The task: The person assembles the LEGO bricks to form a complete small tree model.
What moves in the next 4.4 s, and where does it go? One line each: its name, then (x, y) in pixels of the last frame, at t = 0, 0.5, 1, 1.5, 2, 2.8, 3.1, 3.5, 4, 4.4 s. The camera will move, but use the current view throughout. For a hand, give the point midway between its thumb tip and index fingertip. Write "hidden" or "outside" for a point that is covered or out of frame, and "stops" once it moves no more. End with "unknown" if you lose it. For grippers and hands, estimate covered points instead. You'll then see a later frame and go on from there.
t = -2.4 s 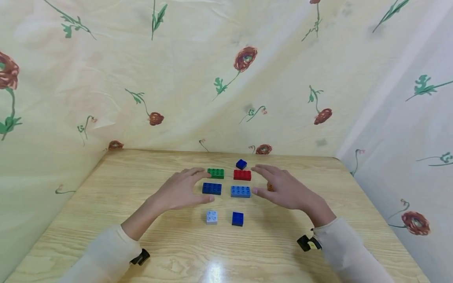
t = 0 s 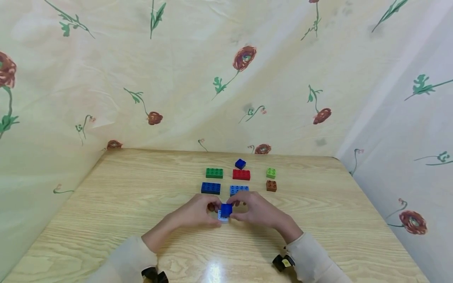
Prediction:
orange-brown square brick: (271, 186) (271, 186) (271, 186) (271, 186) (271, 186) (271, 186) (271, 185) (271, 185) (270, 185) (260, 184)
right hand: (235, 211) (234, 213) (234, 212) (234, 212) (235, 212) (278, 182) (283, 183) (282, 185) (281, 184) (271, 184)

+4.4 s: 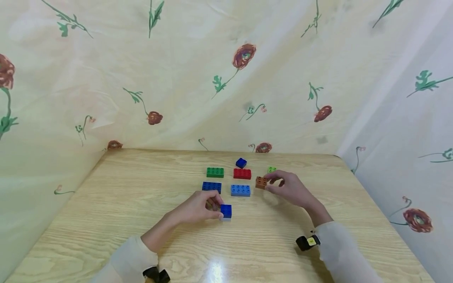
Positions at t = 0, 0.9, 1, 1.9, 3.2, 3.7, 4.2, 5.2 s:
orange-brown square brick: (261, 182) (232, 201) (230, 202) (229, 206) stops
left hand: (230, 212) (230, 211) (230, 211) (233, 211) (232, 207) (232, 205) (225, 186) (224, 188)
right hand: (272, 183) (243, 202) (241, 204) stops

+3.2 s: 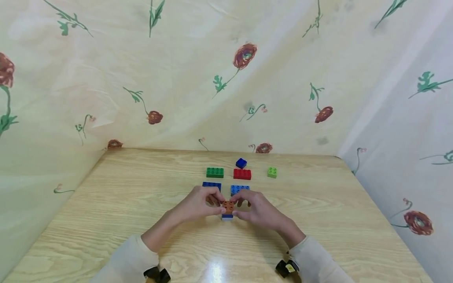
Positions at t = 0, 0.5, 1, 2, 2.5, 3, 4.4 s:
dark blue long brick: (212, 186) (212, 186) (212, 186) (212, 188) (211, 187) (212, 191) (215, 197)
left hand: (232, 207) (231, 206) (225, 186) (224, 188) (223, 187) (223, 191) (228, 198)

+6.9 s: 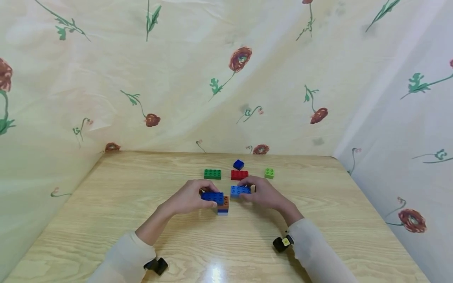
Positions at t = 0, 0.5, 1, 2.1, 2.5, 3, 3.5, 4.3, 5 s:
light blue long brick: (241, 191) (239, 191) (235, 197) stops
left hand: (225, 199) (225, 200) (225, 199) (225, 199) (225, 200) (225, 199) (218, 198) stops
right hand: (245, 192) (244, 192) (239, 198) (234, 199) (234, 199) (234, 199) (234, 199) (246, 171) (250, 175)

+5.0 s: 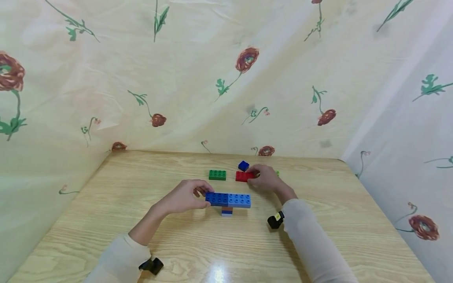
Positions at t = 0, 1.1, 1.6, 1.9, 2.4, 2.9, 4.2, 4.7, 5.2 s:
red long brick: (245, 177) (243, 175) (236, 177) (229, 182) (224, 194) stops
right hand: (255, 176) (254, 177) (247, 178) (242, 184) (236, 196) (234, 197) (234, 197) (235, 198) (252, 179)

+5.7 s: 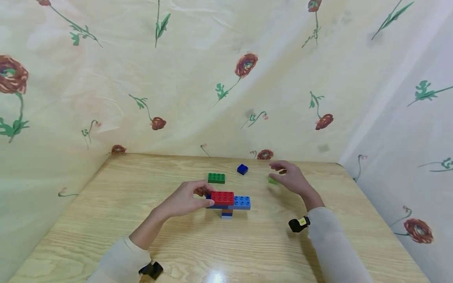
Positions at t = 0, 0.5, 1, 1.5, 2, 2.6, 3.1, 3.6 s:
lime green square brick: (273, 180) (272, 178) (271, 179) (265, 180) (252, 183) (240, 195) (239, 198) (239, 199)
right hand: (277, 170) (283, 177) (281, 179) (275, 179) (261, 183) (250, 195) (248, 198) (247, 199)

